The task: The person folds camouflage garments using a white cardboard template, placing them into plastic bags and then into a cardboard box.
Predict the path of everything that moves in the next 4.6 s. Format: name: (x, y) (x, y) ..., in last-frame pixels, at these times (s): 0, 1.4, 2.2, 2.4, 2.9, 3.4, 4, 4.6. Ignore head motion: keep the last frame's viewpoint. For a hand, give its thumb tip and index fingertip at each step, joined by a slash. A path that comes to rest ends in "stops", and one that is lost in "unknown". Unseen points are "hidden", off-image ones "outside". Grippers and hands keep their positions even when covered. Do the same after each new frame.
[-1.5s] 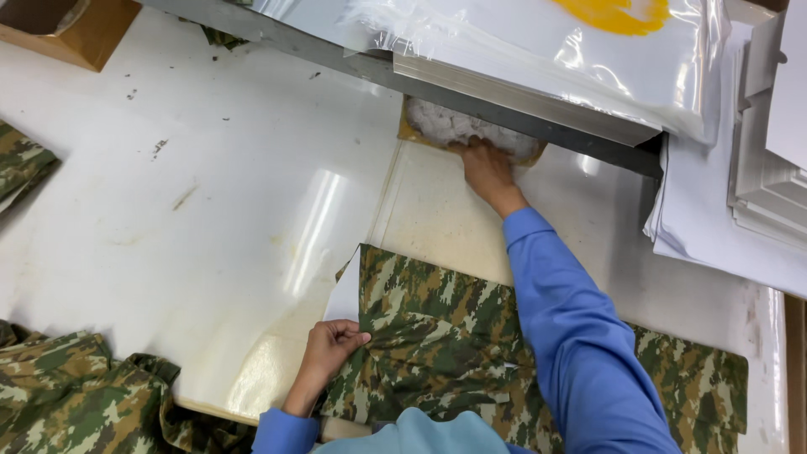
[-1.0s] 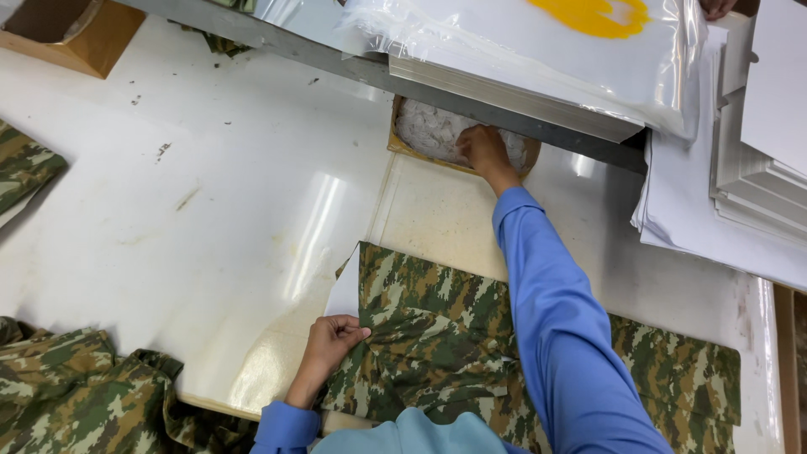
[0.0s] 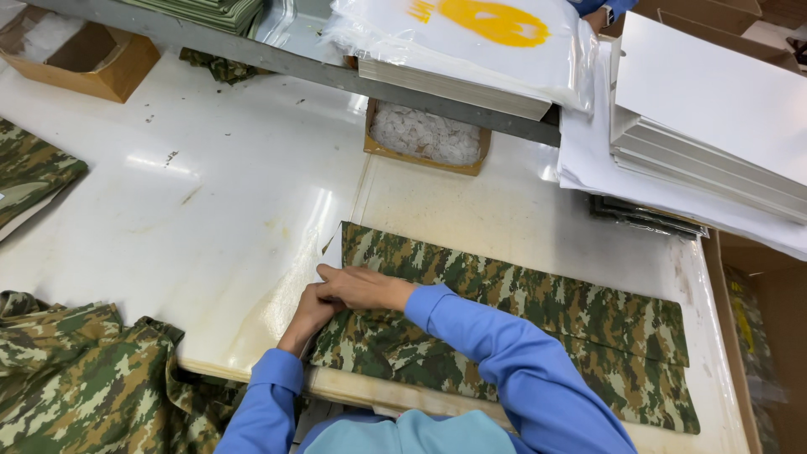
camouflage shirt with white cardboard insert: (502, 325) (497, 324) (488, 335) (488, 335) (462, 328) (494, 332) (396, 316) (385, 316)
left hand: (348, 311)/(348, 303) (347, 311)/(351, 300) (496, 351)/(512, 332) (502, 349)/(514, 335) (547, 347)/(556, 327) (514, 348)/(526, 323) (279, 292)/(321, 298) (305, 315)/(289, 307)
right hand: (336, 303)/(336, 308) (356, 294)/(345, 303) (514, 389)/(508, 365) (609, 374)/(612, 353) (668, 355)/(682, 364) (701, 349)/(685, 349) (321, 295)/(313, 270) (465, 276)/(461, 268)

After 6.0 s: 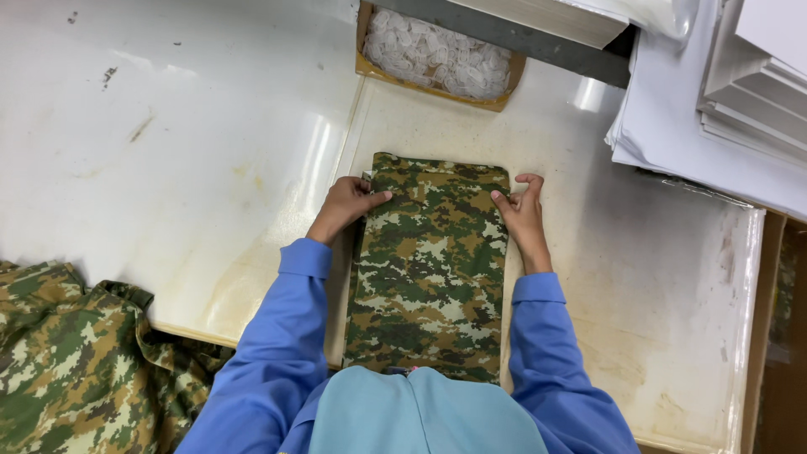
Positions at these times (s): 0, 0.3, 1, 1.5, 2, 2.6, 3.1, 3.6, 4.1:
camouflage shirt with white cardboard insert: (429, 269) (428, 270) (433, 274) (435, 277) (430, 286) stops
left hand: (392, 205)/(374, 205) (402, 207)/(388, 202) (399, 214)/(407, 200) (408, 221)/(417, 196) (405, 230)/(419, 227) (391, 201)/(381, 204) (375, 197)/(372, 198) stops
right hand: (500, 202)/(518, 191) (493, 210)/(503, 189) (508, 229)/(516, 206) (510, 223)/(511, 191) (500, 255)/(495, 252) (504, 220)/(507, 203) (519, 222)/(507, 199) (507, 222)/(498, 204) (512, 213)/(506, 201)

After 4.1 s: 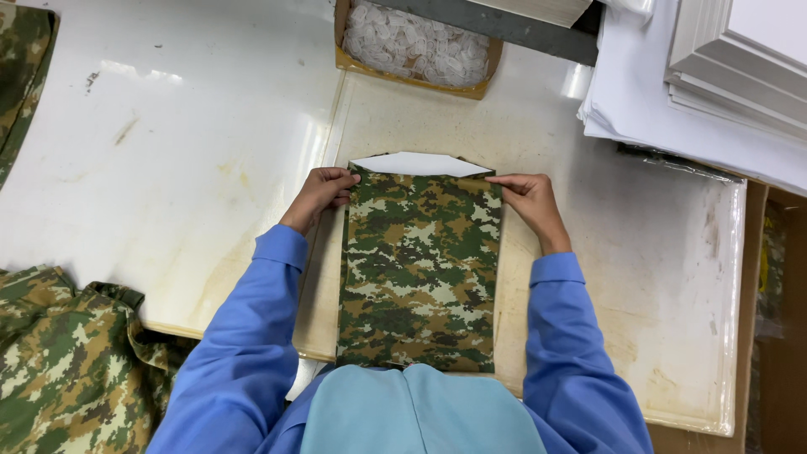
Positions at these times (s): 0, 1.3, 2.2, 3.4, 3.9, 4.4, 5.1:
camouflage shirt with white cardboard insert: (419, 269) (466, 187) (415, 250) stops
left hand: (360, 185)/(357, 189) (295, 256)/(282, 256) (402, 365)/(408, 342) (398, 363)/(395, 365) (382, 262)/(386, 234) (382, 233)/(381, 197) (379, 205)/(388, 177)
right hand: (497, 194)/(491, 183) (621, 257)/(661, 259) (396, 276)/(382, 253) (349, 195)/(334, 177) (477, 168)/(480, 165) (469, 210)/(477, 178) (375, 380)/(355, 362)

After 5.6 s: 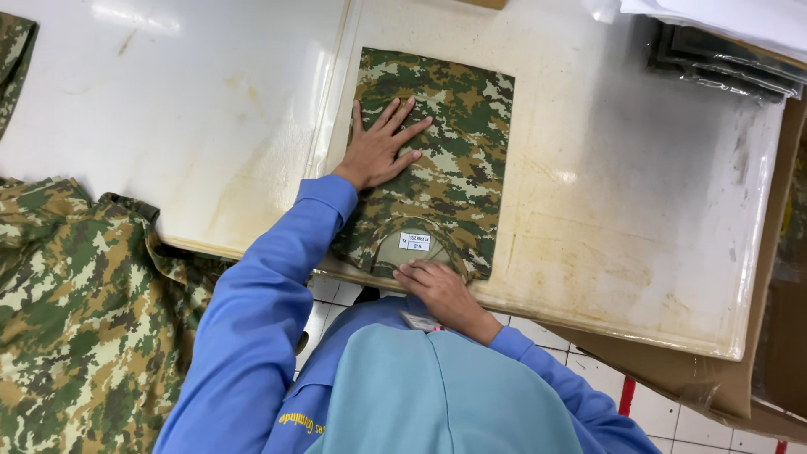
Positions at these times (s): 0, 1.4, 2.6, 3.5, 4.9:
clear plastic bag with yellow emblem: hidden hidden outside (455, 196) (545, 121)
left hand: (423, 158)/(433, 129) (419, 75)/(416, 43) (432, 185)/(448, 157) (451, 170)/(449, 155) outside/(529, 15)
right hand: (410, 292)/(397, 281) (378, 266)/(352, 244) outside (636, 183)/(635, 182) (663, 82)/(701, 100)

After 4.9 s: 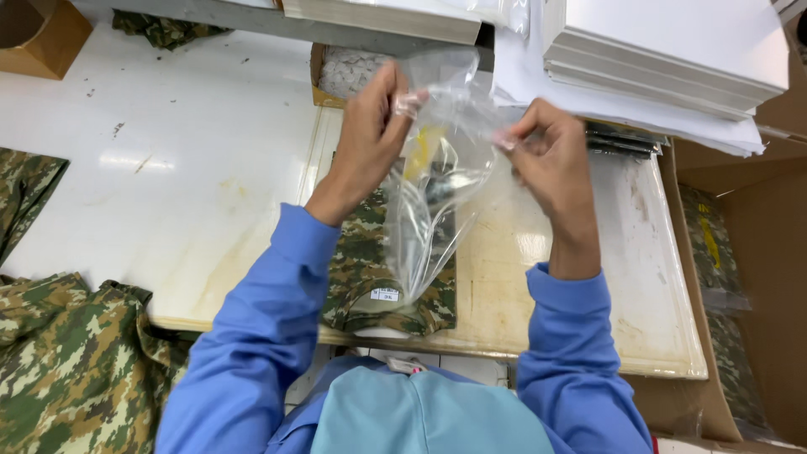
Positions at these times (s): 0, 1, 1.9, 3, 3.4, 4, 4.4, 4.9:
clear plastic bag with yellow emblem: (435, 170) (376, 268) hidden (415, 127) (419, 131) (417, 129) (407, 130) (392, 128)
left hand: (424, 102)/(410, 117) (348, 364)/(356, 345) unknown
right hand: (494, 143)/(514, 149) (453, 357)/(443, 348) unknown

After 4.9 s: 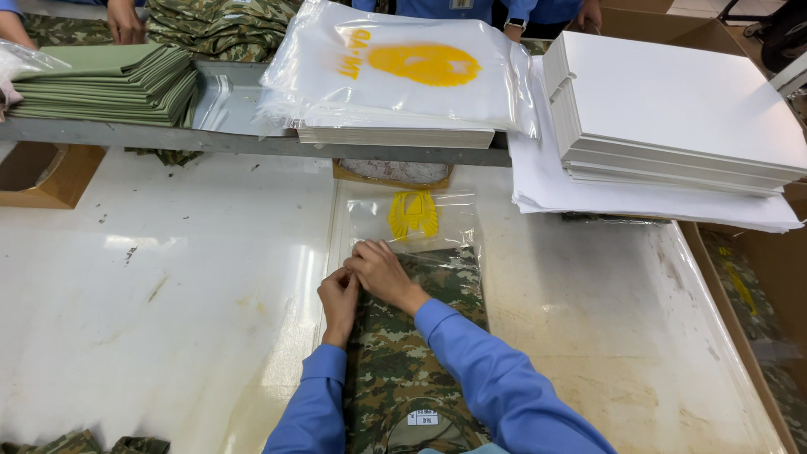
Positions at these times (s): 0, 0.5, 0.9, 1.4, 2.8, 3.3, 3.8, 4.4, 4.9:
camouflage shirt with white cardboard insert: (414, 351) (414, 351) (414, 351) (414, 351) (414, 351) (414, 351) (414, 351) (418, 366) (452, 365)
clear plastic bag with yellow emblem: (411, 230) (409, 229) (412, 231) (413, 225) (399, 236) (402, 253) (409, 272) (417, 366) (455, 367)
left hand: (357, 278)/(362, 278) (338, 305)/(343, 302) (358, 284)/(358, 282) (347, 296)/(344, 288) (341, 292)/(335, 291) (361, 322)/(356, 321) (353, 339)/(356, 345) outside outside
right hand: (352, 271)/(354, 276) (392, 290)/(380, 282) (376, 292)/(375, 285) (358, 286)/(354, 282) (473, 280)/(483, 260) (482, 305)/(485, 301) (477, 326)/(478, 324) outside (564, 438)/(556, 418)

